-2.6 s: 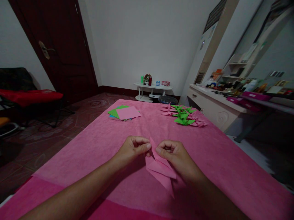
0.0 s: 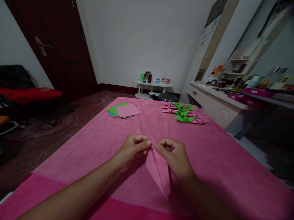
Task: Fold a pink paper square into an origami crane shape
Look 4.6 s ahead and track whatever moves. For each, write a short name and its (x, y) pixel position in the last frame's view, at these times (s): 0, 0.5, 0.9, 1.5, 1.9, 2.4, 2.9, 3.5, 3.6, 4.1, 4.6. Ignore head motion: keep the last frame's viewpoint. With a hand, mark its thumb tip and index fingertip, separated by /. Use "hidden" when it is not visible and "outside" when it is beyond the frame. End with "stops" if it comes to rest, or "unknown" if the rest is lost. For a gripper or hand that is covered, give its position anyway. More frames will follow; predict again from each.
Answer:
folded pink origami paper: (158, 167) (150, 167) (149, 168) (155, 173) (156, 174) (156, 173) (152, 171) (141, 152) (140, 151) (142, 151) (146, 154)
left hand: (152, 141)/(149, 150) (155, 145)/(154, 150) (154, 144)/(150, 154) (154, 147)/(151, 150) (156, 147)/(149, 156) (157, 147)/(156, 153) (155, 146)/(155, 148) (139, 131)/(138, 133) (138, 131)/(137, 133) (138, 130)/(137, 133) (140, 131)/(139, 135)
right hand: (154, 143)/(155, 150) (156, 142)/(158, 148) (157, 144)/(157, 147) (158, 145)/(158, 147) (159, 145)/(159, 148) (158, 146)/(158, 149) (154, 146)/(155, 148) (145, 156)/(149, 149) (145, 157)/(150, 151) (148, 152)/(149, 154) (153, 148)/(152, 153)

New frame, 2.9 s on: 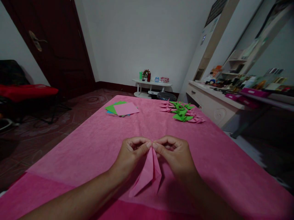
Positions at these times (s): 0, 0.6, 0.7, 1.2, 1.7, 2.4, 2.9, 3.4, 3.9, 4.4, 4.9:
folded pink origami paper: (150, 169) (139, 151) (138, 150) (140, 149) (144, 152) (148, 158) (155, 159) (154, 155) (154, 138) (156, 144) (154, 145)
left hand: (154, 144)/(153, 147) (137, 129)/(136, 132) (136, 129)/(135, 131) (136, 129)/(136, 131) (138, 130)/(137, 133) (143, 133)/(143, 138) (147, 139)/(148, 138) (146, 136)/(145, 142) (151, 123)/(149, 127) (154, 127)/(152, 129) (153, 126)/(152, 130)
right hand: (152, 144)/(154, 146) (143, 155)/(148, 148) (143, 155)/(148, 149) (146, 150)/(147, 152) (151, 146)/(150, 151) (149, 145)/(149, 146) (152, 144)/(152, 147) (153, 143)/(152, 145) (156, 128)/(154, 130) (155, 129)/(153, 130) (154, 131)/(153, 130)

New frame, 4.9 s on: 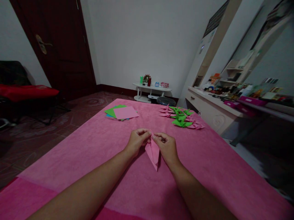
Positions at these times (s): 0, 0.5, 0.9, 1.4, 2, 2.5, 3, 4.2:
folded pink origami paper: (153, 152) (153, 152) (155, 154) (154, 154) (152, 153) (152, 154) (146, 153) (158, 134)
left hand: (153, 132)/(151, 136) (153, 132)/(151, 137) (154, 136)/(151, 140) (151, 132)/(150, 138) (156, 137)/(153, 138) (155, 136)/(152, 140) (150, 130)/(148, 137) (158, 134)/(160, 143)
right hand: (153, 136)/(152, 135) (154, 136)/(152, 139) (153, 138)/(152, 141) (153, 138)/(151, 141) (154, 139)/(153, 141) (153, 139)/(152, 141) (149, 143)/(151, 146) (162, 133)/(163, 134)

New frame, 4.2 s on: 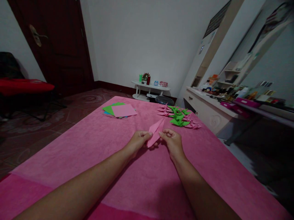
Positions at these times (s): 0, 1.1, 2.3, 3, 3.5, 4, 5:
folded pink origami paper: (155, 133) (155, 130) (151, 143) (151, 143) (152, 143) (154, 144) (151, 147)
left hand: (156, 133)/(158, 141) (150, 129)/(148, 135) (151, 130)/(152, 134) (150, 128)/(152, 133) (150, 127)/(153, 132) (153, 128)/(155, 132) (155, 130)/(157, 132)
right hand: (159, 132)/(161, 133) (163, 132)/(164, 130) (154, 135)/(156, 133) (156, 133)/(156, 133) (156, 131)/(155, 133) (158, 130)/(156, 132) (158, 130)/(156, 136)

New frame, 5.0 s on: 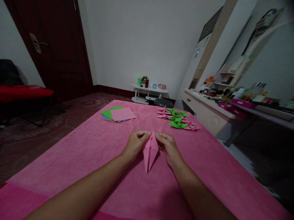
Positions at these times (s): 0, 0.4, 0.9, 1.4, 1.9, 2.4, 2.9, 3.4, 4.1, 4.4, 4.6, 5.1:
folded pink origami paper: (150, 150) (149, 151) (149, 152) (150, 152) (151, 152) (148, 154) (147, 157) (151, 162) (150, 151) stops
left hand: (153, 133)/(155, 136) (154, 134)/(154, 134) (155, 135)/(154, 135) (154, 135)/(155, 136) (155, 137)/(156, 136) (154, 135)/(154, 135) (157, 139)/(156, 141) (164, 144)/(161, 145) (155, 135)/(153, 131) (156, 136)/(153, 131) stops
right hand: (156, 134)/(155, 140) (155, 134)/(155, 140) (154, 135)/(154, 138) (153, 135)/(153, 138) (154, 135)/(155, 139) (154, 135)/(154, 134) (156, 135)/(155, 138) (161, 130)/(163, 142) (156, 132)/(154, 134) (156, 133)/(153, 133) (156, 132)/(157, 131) (156, 133)/(155, 135)

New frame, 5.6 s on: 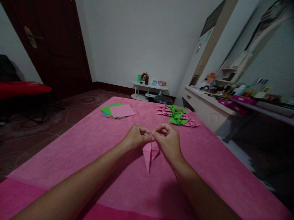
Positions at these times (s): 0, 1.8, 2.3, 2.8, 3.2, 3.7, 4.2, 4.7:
folded pink origami paper: (151, 152) (146, 143) (145, 152) (143, 152) (141, 153) (141, 152) (143, 152) (146, 152)
left hand: (157, 139)/(152, 139) (145, 139)/(142, 140) (139, 155)/(134, 157) (135, 155)/(132, 158) (130, 158)/(128, 161) (134, 159)/(136, 149) (135, 160)/(139, 159) (139, 161)/(137, 159)
right hand: (154, 132)/(157, 131) (153, 145)/(149, 145) (154, 154)/(148, 158) (152, 157)/(147, 158) (147, 157)/(145, 158) (147, 157)/(146, 159) (149, 159)/(149, 161) (152, 161)/(147, 160)

